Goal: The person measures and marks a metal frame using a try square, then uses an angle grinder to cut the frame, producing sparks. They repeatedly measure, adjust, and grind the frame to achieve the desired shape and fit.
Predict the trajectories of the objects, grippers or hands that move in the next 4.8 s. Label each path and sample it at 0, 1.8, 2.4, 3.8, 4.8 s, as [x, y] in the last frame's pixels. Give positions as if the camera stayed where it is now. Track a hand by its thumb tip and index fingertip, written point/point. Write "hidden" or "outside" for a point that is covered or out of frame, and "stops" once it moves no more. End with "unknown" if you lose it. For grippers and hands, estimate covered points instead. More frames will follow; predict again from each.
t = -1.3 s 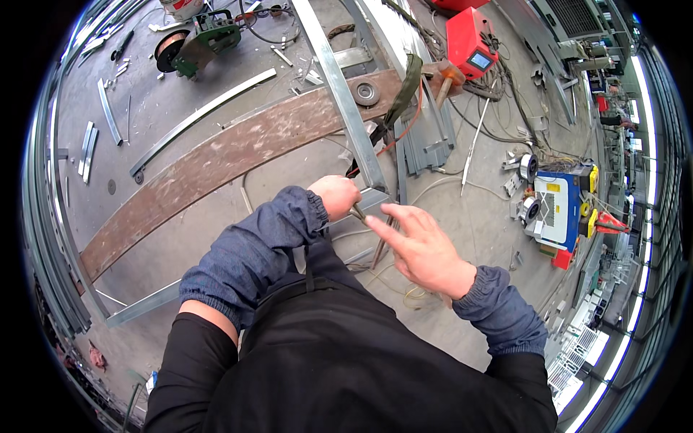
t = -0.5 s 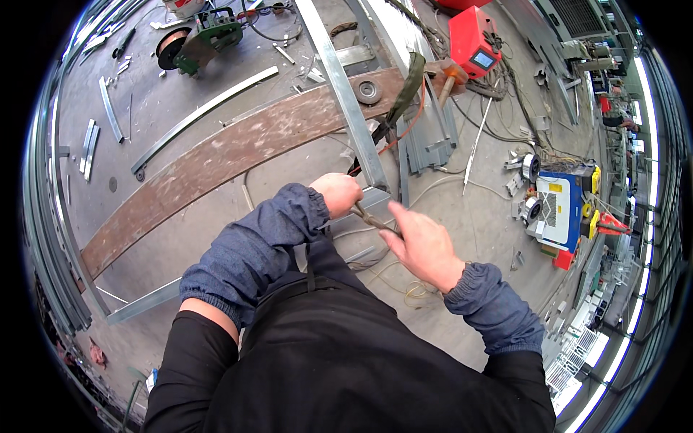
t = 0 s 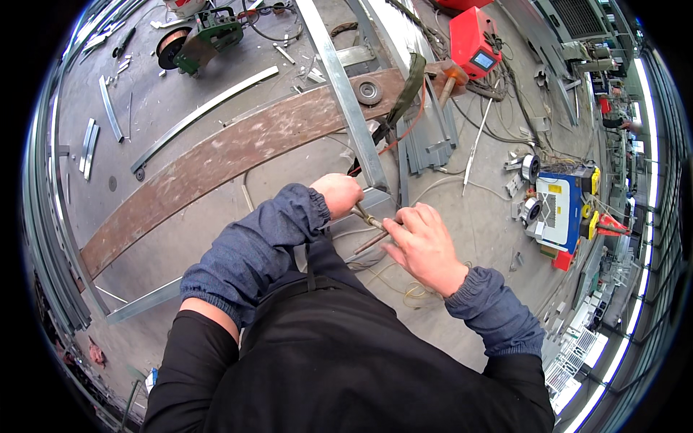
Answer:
brass-colored C-clamp with T-handle: [362, 212] [362, 209] [355, 206] [367, 182] [352, 191]
left hand: [345, 204]/[348, 203] [345, 200]/[349, 199] [341, 199]/[347, 198] [321, 163]/[328, 169] [338, 184]/[333, 183]
right hand: [393, 250]/[386, 220] [402, 217]/[389, 217] [357, 238]/[367, 218] [372, 193]/[367, 194] [366, 215]/[373, 207]

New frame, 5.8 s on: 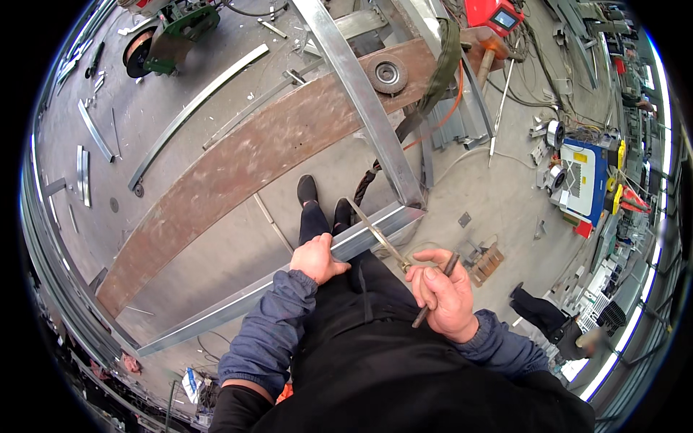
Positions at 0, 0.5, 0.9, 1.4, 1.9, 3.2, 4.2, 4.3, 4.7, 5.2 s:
brass-colored C-clamp with T-handle: [379, 235] [381, 244] [380, 245] [378, 240] [367, 228] [363, 234] [358, 241] [355, 238] [352, 246] [362, 242]
left hand: [346, 266]/[328, 245] [339, 263]/[326, 245] [338, 263]/[326, 245] [337, 263]/[325, 244] [339, 262]/[329, 246] [349, 254]/[342, 234] [346, 267]/[338, 244] [347, 265]/[334, 243] [348, 247]/[343, 213] [347, 225]/[350, 216]
right hand: [428, 272]/[415, 256] [419, 285]/[418, 272] [417, 290]/[414, 279] [416, 285]/[415, 275] [416, 245]/[399, 236] [372, 275]/[365, 257] [386, 282]/[371, 267] [383, 279]/[368, 265] [387, 283]/[371, 271] [405, 270]/[389, 257]

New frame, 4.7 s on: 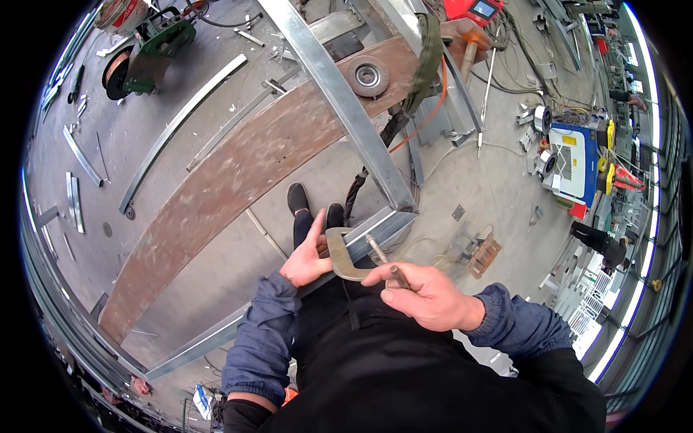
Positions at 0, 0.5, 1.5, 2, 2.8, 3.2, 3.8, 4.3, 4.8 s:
brass-colored C-clamp with T-handle: [346, 260] [356, 252] [368, 250] [321, 277] [188, 223] [174, 242] [166, 247] stops
left hand: [344, 257]/[336, 223] [340, 235]/[342, 225] [353, 232]/[345, 225] [316, 253]/[311, 245] [166, 247]/[157, 247] [153, 248]/[142, 246] [424, 339]/[420, 337] [402, 327]/[400, 323] [404, 345]/[402, 343]
right hand: [385, 296]/[369, 285] [402, 282]/[386, 269] [426, 315]/[419, 307] [355, 356]/[356, 345] [237, 200]/[230, 199] [222, 191]/[219, 172] [291, 162]/[282, 149] [186, 348]/[175, 340] [278, 354]/[271, 352]

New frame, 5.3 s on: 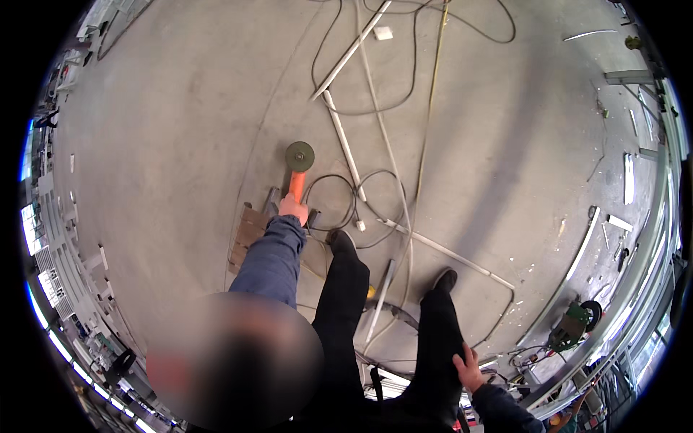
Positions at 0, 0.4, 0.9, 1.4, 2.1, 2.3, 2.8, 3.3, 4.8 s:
orange angle grinder: [298, 179] [293, 176] [340, 181] outside hidden hidden hidden hidden [537, 310]
left hand: [301, 204]/[295, 200] [303, 191]/[289, 184] [361, 202]/[353, 190] outside/[517, 419] unknown
right hand: [455, 360]/[468, 344] [458, 354]/[477, 339] [466, 355]/[480, 337] [506, 305]/[485, 310] [612, 335]/[608, 332] [656, 337]/[658, 327] [498, 373]/[494, 379] [305, 387]/[305, 388] [342, 282]/[344, 273]

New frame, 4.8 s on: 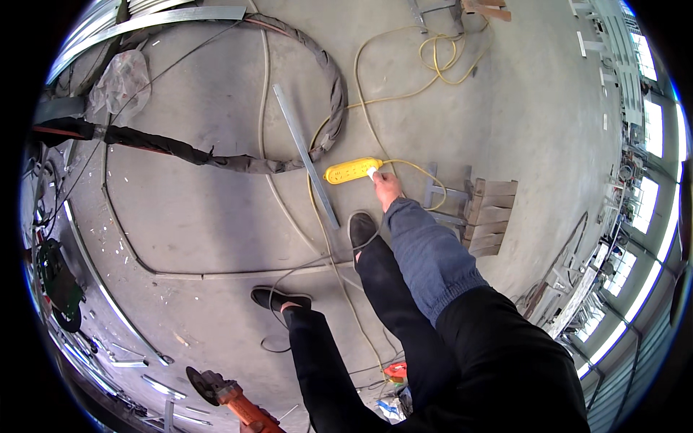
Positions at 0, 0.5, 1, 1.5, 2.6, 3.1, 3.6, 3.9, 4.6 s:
orange angle grinder: [234, 401] [227, 389] [227, 392] [238, 367] hidden hidden [125, 322] [82, 290] [55, 264]
left hand: [259, 424]/[264, 411] [253, 416]/[254, 397] [259, 422]/[259, 402] [267, 416]/[268, 396] unknown
right hand: [375, 172]/[375, 183] [368, 170]/[366, 180] [368, 171]/[364, 183] [371, 162]/[376, 165] unknown

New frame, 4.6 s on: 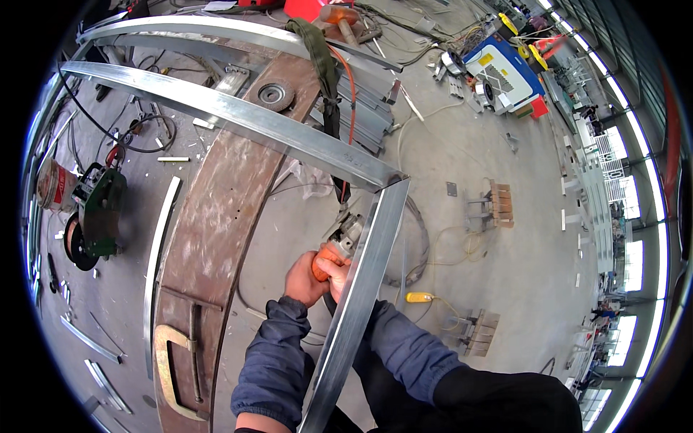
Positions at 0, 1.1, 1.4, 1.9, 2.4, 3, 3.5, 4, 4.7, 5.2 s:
orange angle grinder: [335, 250] [339, 238] [340, 238] [341, 236] [341, 236] [338, 232] [340, 230] [339, 228] [366, 266] [381, 293]
left hand: [334, 279]/[320, 259] [340, 262]/[328, 239] [338, 264]/[330, 239] [337, 261]/[330, 238] [338, 262]/[331, 235] [334, 259]/[327, 232] [337, 253]/[330, 231] [338, 253]/[331, 229] [338, 290]/[336, 279] [360, 352]/[343, 332]
right hand: [321, 260]/[326, 245] [327, 248]/[329, 233] [328, 247]/[332, 232] [326, 246]/[331, 231] [327, 245]/[334, 227] [322, 241]/[328, 228] [323, 240]/[326, 229] [332, 237]/[337, 248] [342, 274]/[339, 265] [377, 294]/[377, 280]

